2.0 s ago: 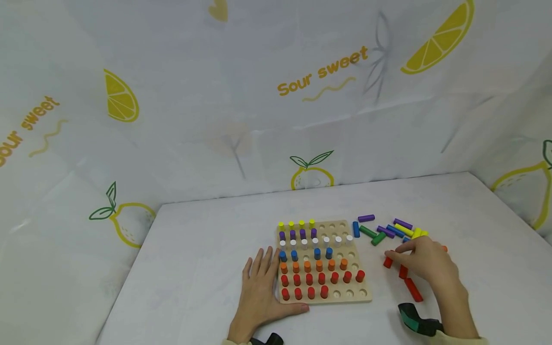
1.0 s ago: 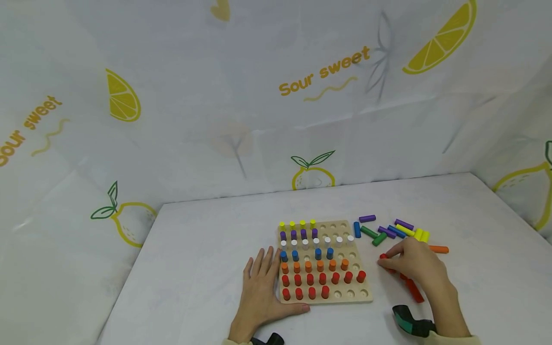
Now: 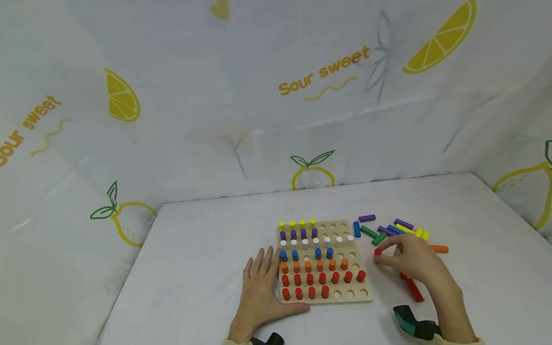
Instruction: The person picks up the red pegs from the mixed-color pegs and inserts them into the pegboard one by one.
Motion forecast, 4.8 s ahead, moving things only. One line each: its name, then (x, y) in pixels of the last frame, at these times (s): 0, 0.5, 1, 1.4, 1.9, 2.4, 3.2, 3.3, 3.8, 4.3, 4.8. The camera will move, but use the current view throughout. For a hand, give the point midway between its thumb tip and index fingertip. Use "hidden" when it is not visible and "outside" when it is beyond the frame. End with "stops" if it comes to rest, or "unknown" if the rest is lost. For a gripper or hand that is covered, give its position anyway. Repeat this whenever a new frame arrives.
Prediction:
red wooden peg: (378, 255) (369, 254) (356, 265) (344, 280) (339, 290) stops
right hand: (384, 258) (376, 258) (363, 269) (348, 285) (342, 294) (343, 295) (343, 294) (347, 287) (364, 271) (387, 261) (405, 259)

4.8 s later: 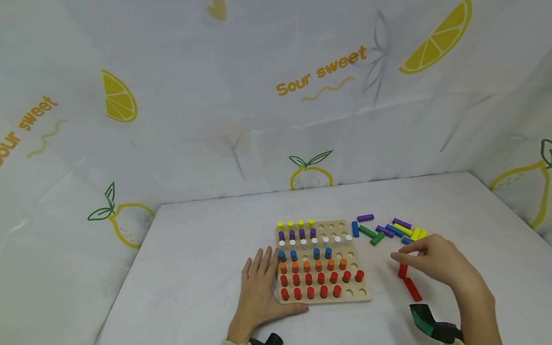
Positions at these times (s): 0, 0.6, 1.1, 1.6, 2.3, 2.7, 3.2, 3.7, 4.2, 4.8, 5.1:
red wooden peg: (403, 270) (403, 269) (397, 267) (394, 267) (388, 259) (379, 256) (371, 258) (358, 274) (351, 284) (350, 289) (350, 290)
right hand: (404, 258) (413, 268) (402, 268) (395, 267) (391, 261) (385, 260) (376, 261) (363, 278) (357, 288) (356, 293) (356, 294)

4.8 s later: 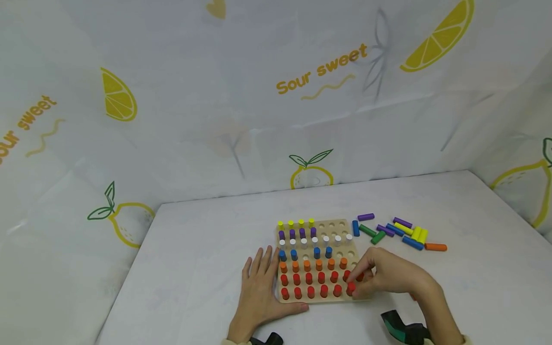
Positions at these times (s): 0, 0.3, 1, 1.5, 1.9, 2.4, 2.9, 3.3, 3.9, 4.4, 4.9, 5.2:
red wooden peg: (415, 291) (415, 291) (415, 291) (415, 291) (415, 291) (415, 291) (415, 290) (412, 290) (409, 286) (405, 280) (393, 277) (384, 277)
right hand: (356, 293) (357, 294) (357, 293) (363, 281) (381, 272) (408, 276) (416, 285) (413, 287) (406, 285) (402, 281) (398, 277) (391, 279)

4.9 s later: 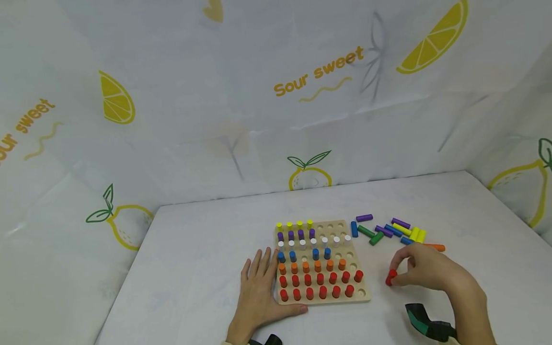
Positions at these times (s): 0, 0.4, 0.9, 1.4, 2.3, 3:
red wooden peg: (391, 278) (382, 278) (372, 284) (366, 288) stops
right hand: (396, 278) (390, 279) (381, 287) (373, 290) (371, 292) (369, 293)

